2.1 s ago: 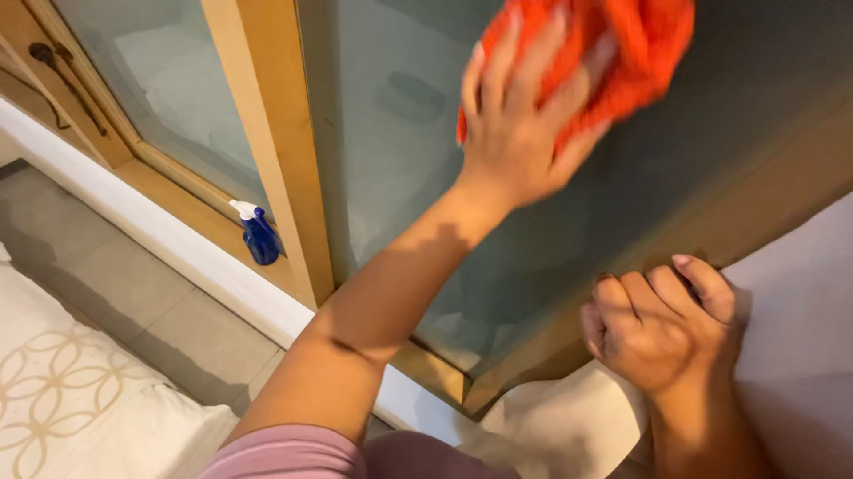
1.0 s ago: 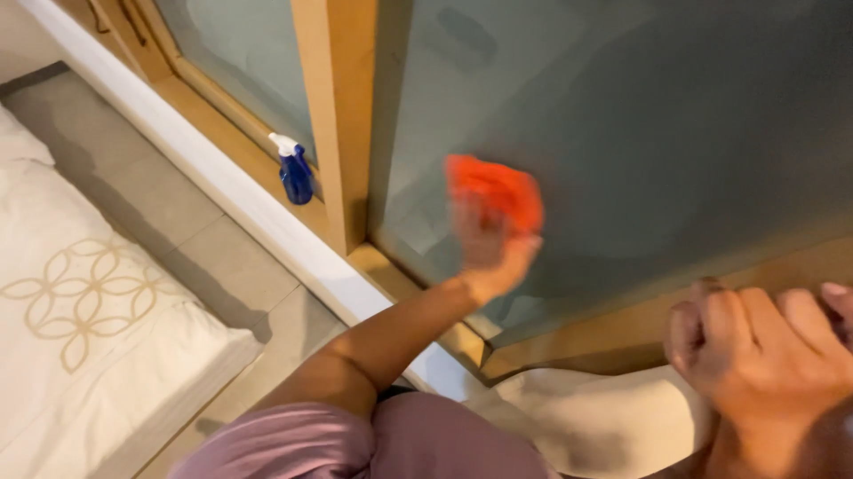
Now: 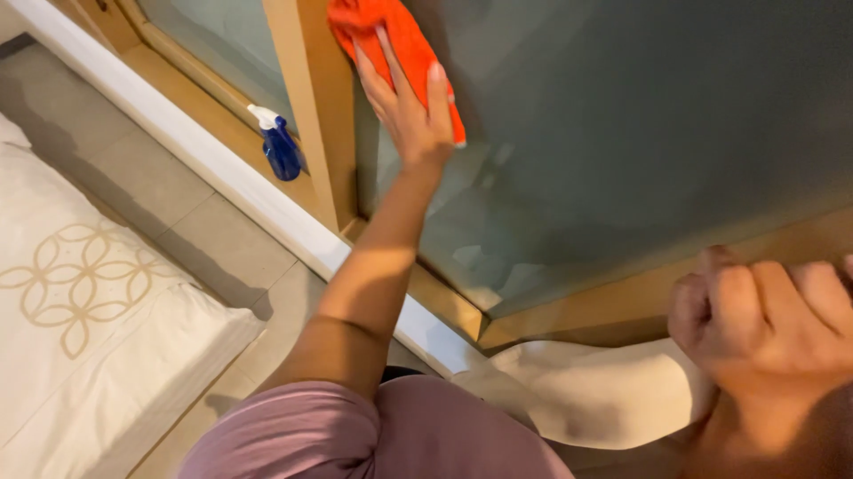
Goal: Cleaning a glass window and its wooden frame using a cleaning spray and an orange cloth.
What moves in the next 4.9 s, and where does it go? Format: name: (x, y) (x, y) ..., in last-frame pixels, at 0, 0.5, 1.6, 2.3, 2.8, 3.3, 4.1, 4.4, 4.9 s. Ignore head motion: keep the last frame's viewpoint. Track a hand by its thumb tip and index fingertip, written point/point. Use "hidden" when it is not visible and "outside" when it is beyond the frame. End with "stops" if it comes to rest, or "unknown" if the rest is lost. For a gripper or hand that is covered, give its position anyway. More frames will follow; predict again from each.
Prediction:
orange cloth: (397, 56) (546, 53) (460, 194) (568, 215) (545, 255) (628, 240) (457, 217) (403, 89) (449, 140)
left hand: (446, 76)/(389, 39) (556, 99)/(547, 41) (489, 203)/(450, 177) (563, 221)/(579, 198) (529, 273)/(563, 276) (602, 272)/(636, 256) (494, 244)/(460, 207) (436, 103)/(399, 73) (476, 181)/(456, 155)
right hand: (722, 260)/(737, 309) (712, 276)/(697, 259) (752, 276)/(736, 261) (795, 288)/(796, 285) unknown

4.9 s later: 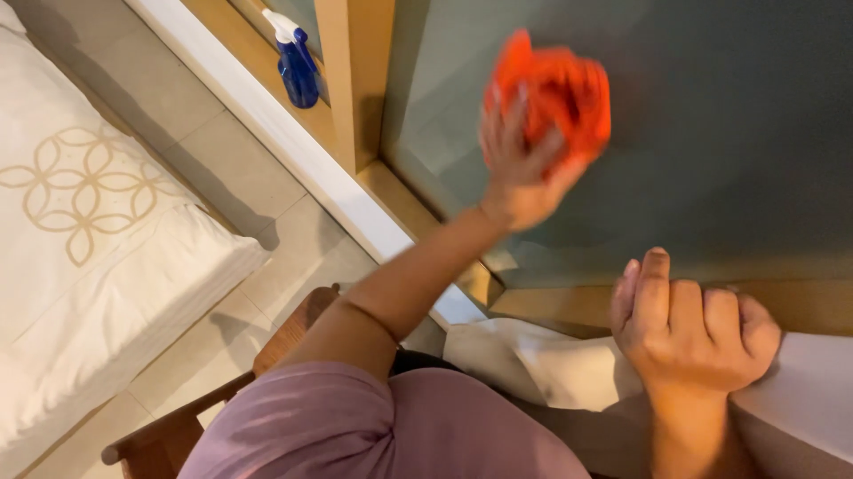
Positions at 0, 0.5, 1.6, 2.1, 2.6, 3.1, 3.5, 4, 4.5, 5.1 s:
orange cloth: (553, 104) (539, 165) (495, 208) (412, 147) (395, 123) (441, 117) (509, 183) (494, 221) (490, 226) (455, 184)
left hand: (572, 159)/(559, 125) (581, 195)/(558, 151) (506, 197)/(460, 190) (424, 143)/(397, 140) (406, 123)/(385, 117) (463, 123)/(425, 111) (522, 175)/(478, 167) (492, 197)/(490, 211) (511, 211)/(509, 215) (464, 176)/(436, 176)
right hand: (643, 272)/(663, 257) (640, 259)/(663, 245) (628, 247)/(648, 229) (620, 235)/(638, 216) (620, 235)/(640, 206) (627, 232)/(641, 214) (619, 224)/(633, 201) (623, 215)/(635, 187) (618, 218)/(635, 192) (614, 237)/(628, 218)

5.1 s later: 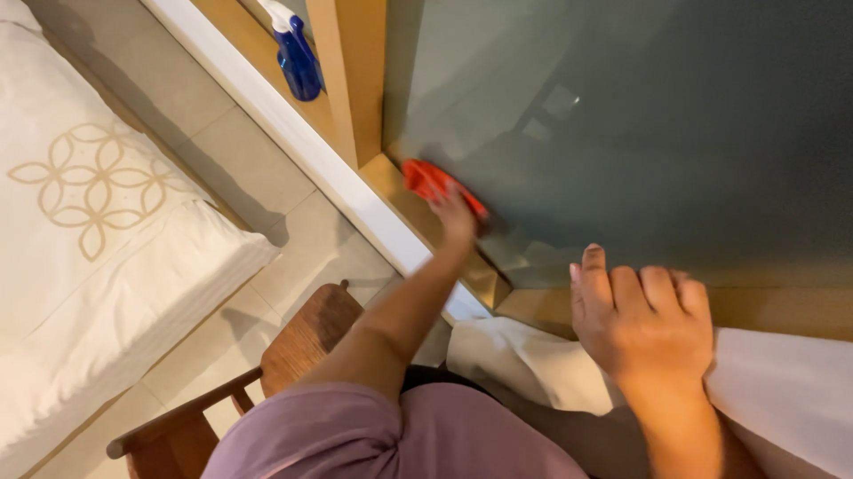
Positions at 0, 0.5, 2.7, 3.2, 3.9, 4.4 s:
orange cloth: (443, 190) (441, 97) outside outside (276, 1) (259, 57)
blue spray bottle with white nozzle: (297, 59) (297, 59) (297, 59) (297, 59) (472, 144) (440, 72)
left hand: (452, 182)/(424, 181) (468, 106)/(434, 92) outside outside outside (251, 54)/(251, 48)
right hand: (581, 271)/(595, 253) (583, 290)/(590, 270) unknown

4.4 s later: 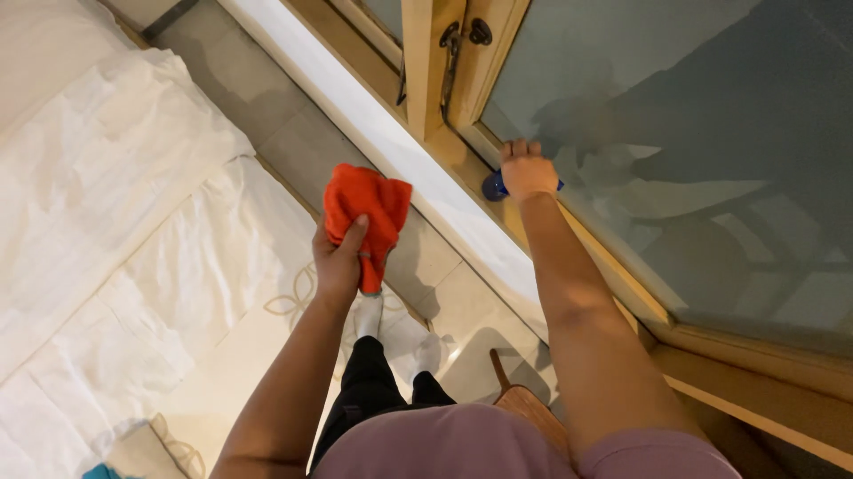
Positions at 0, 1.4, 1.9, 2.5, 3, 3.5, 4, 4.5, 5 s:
blue spray bottle with white nozzle: (509, 184) outside stops

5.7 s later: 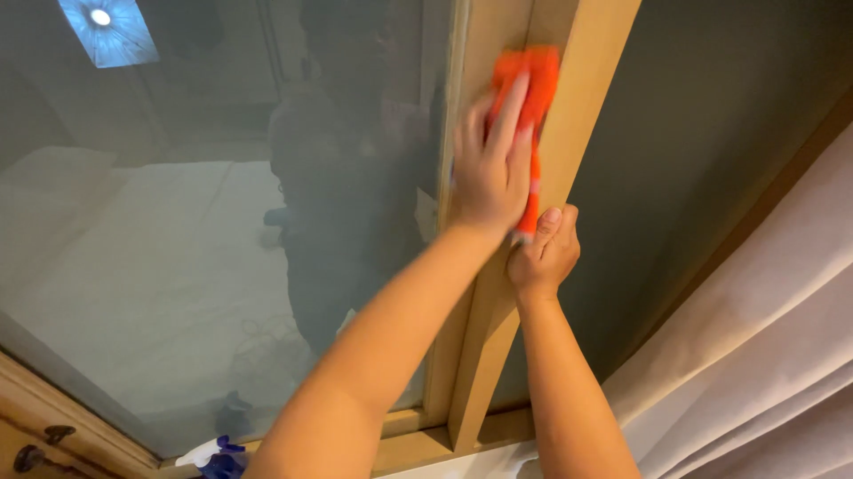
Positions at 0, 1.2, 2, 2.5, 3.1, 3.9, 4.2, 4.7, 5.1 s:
orange cloth: (524, 113) (536, 117) (483, 254) (492, 233) (485, 254) (460, 351) (477, 281) (465, 337) (454, 382)
left hand: (525, 140)/(523, 96) (533, 142)/(531, 106) (482, 269)/(473, 241) (491, 255)/(476, 228) (486, 272)/(469, 245) (462, 354)/(453, 327) (478, 298)/(464, 270) (466, 344)/(458, 319) (458, 373)/(452, 349)
right hand: (556, 209)/(545, 224) (554, 238)/(534, 240) (536, 255)/(517, 253) (533, 266)/(510, 255) (531, 270)/(509, 257) (536, 272)/(512, 262) (531, 271)/(506, 262) (536, 276)/(509, 261) (541, 276)/(515, 261)

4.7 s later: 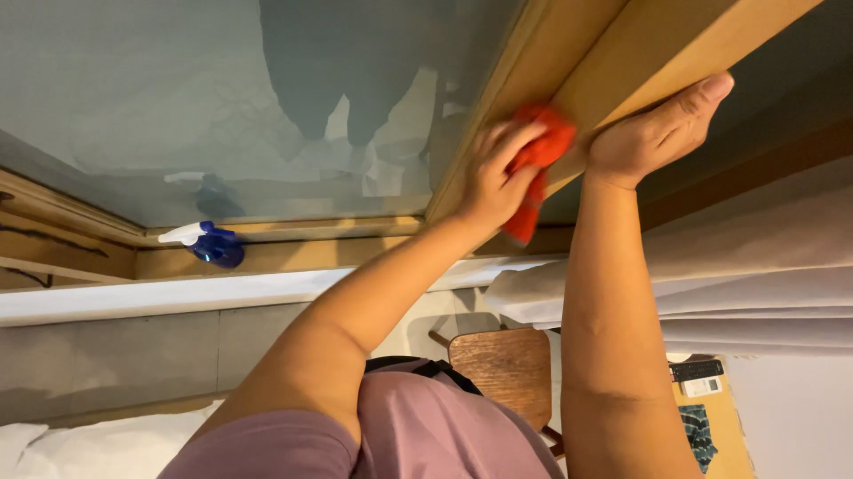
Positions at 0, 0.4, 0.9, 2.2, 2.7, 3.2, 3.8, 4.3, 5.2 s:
orange cloth: (538, 156) (497, 202) (514, 183) (448, 242) (360, 224) (414, 211) (415, 226) (408, 217) (369, 110)
left hand: (534, 164)/(541, 128) (505, 193)/(509, 162) (513, 188)/(514, 153) (451, 221)/(448, 197) (352, 234)/(352, 211) (271, 244)/(283, 232) (237, 250)/(251, 244) (219, 254)/(227, 246) (197, 101)/(122, 25)
right hand: (723, 94)/(677, 52) (730, 97)/(684, 55) (715, 105)/(684, 64) (649, 137)/(630, 112) (375, 241)/(381, 217) (399, 234)/(403, 217) (403, 246)/(408, 233) (393, 237)/(398, 226) (397, 155)/(402, 91)

